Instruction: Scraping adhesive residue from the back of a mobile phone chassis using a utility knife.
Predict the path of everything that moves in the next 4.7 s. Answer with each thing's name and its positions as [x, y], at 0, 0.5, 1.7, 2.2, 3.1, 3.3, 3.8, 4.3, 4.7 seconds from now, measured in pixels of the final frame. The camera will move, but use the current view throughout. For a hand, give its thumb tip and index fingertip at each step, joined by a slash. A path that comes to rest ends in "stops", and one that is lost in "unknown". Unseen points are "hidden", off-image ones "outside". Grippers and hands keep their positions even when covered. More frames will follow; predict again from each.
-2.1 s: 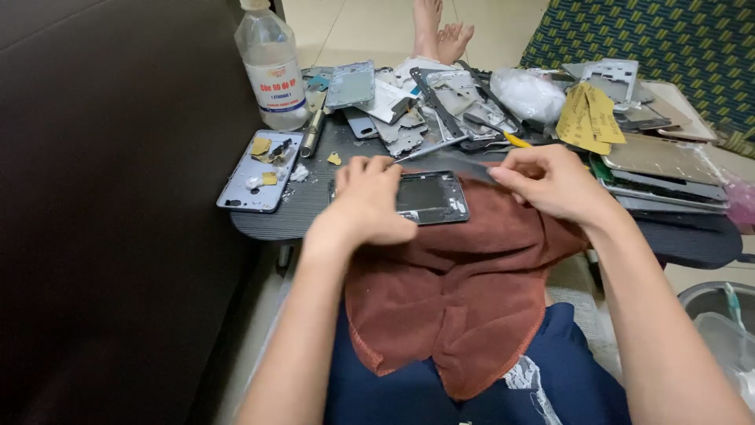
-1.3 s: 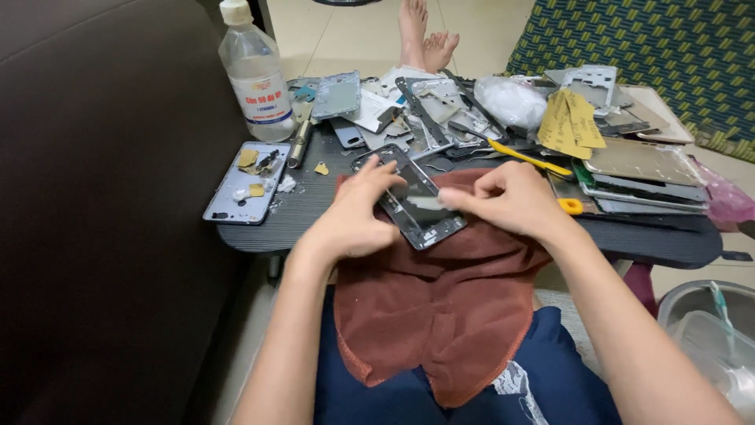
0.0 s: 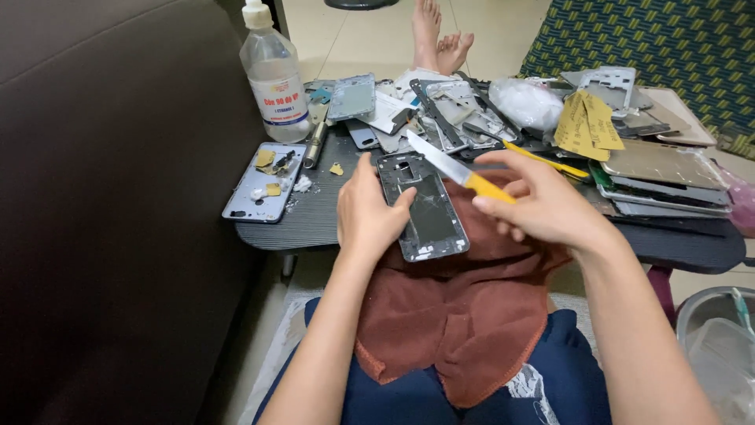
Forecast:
yellow-handled utility knife: [477, 184] [509, 152] [489, 164] [510, 169] [512, 168] [513, 170] [512, 175] [511, 177] [508, 171]
left hand: [410, 194]/[363, 158] [401, 195]/[371, 173] [434, 216]/[376, 176] [449, 226]/[396, 172] [447, 225]/[397, 174] stops
right hand: [482, 203]/[475, 162] [564, 127]/[553, 138] [493, 147]/[497, 151] [475, 167]/[476, 165] [478, 161]/[480, 160] [476, 163]/[477, 162] [475, 169]/[476, 167] [474, 173]/[475, 173] [474, 167]/[474, 165]

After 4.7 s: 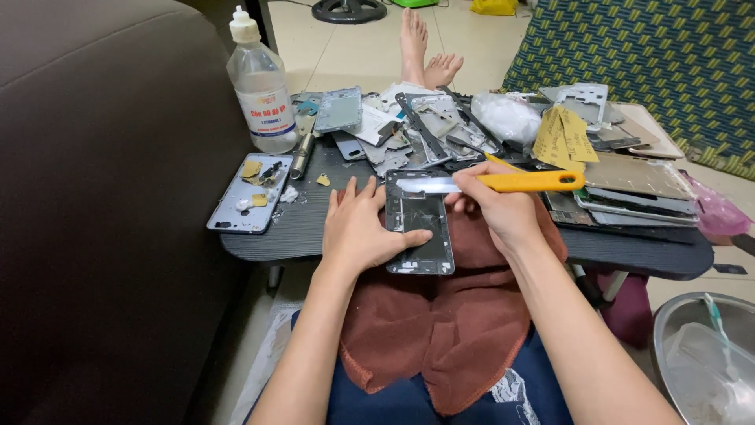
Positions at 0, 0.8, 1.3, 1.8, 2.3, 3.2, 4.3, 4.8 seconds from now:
yellow-handled utility knife: [491, 183] [494, 186] [495, 186] [492, 190] [491, 189] [494, 186] [328, 152] [311, 161]
left hand: [428, 237]/[382, 189] [428, 238]/[382, 189] [430, 241]/[383, 187] [427, 241]/[382, 190] [428, 240]/[383, 190] [430, 240]/[383, 187] [399, 233]/[383, 207] [389, 205]/[378, 195]
right hand: [458, 179]/[458, 178] [457, 181]/[459, 179] [459, 177]/[461, 176] [458, 184]/[459, 185] [456, 184]/[456, 183] [461, 182]/[461, 181] [302, 162]/[301, 162] [286, 176]/[285, 177]

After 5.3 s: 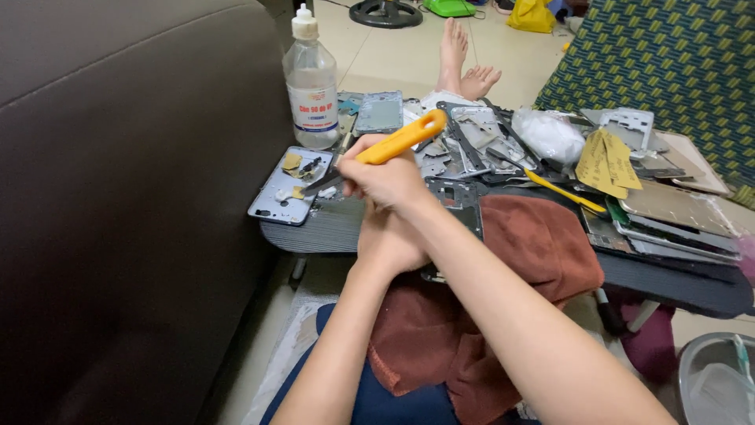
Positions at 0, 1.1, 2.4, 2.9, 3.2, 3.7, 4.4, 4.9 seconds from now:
yellow-handled utility knife: [370, 155] [527, 211] [528, 207] [532, 204] [532, 203] [535, 203] [535, 202] [534, 196]
left hand: [439, 226]/[415, 193] [469, 252]/[420, 197] [464, 246]/[421, 198] [464, 244]/[423, 193] [463, 243]/[425, 188] stops
right hand: [343, 166]/[341, 165] [490, 207]/[491, 208] [493, 202]/[493, 201] [500, 198]/[499, 197] [496, 197]/[496, 195] [498, 198]/[498, 196] [501, 195]/[502, 195] [505, 190]/[504, 191]

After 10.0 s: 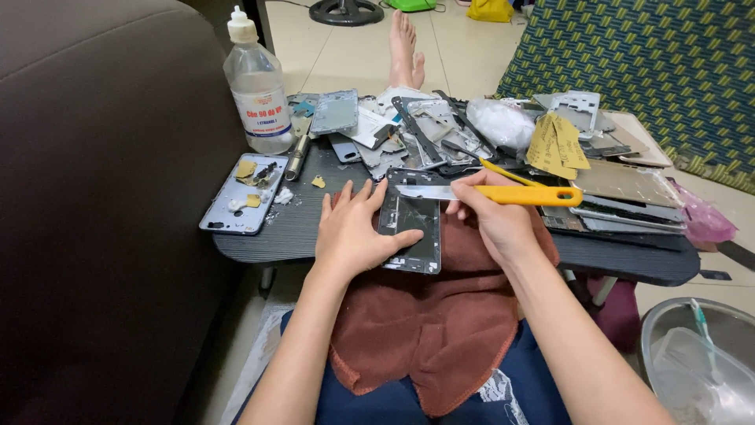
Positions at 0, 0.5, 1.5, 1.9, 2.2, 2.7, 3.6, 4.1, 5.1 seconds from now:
right hand: [454, 187]/[456, 186] [457, 182]/[455, 182] [457, 179]/[456, 178] [457, 182]/[457, 180] [458, 185]/[458, 184] [453, 190]/[453, 189] [453, 200]/[454, 199] [449, 202]/[448, 201] [454, 196]/[453, 195]

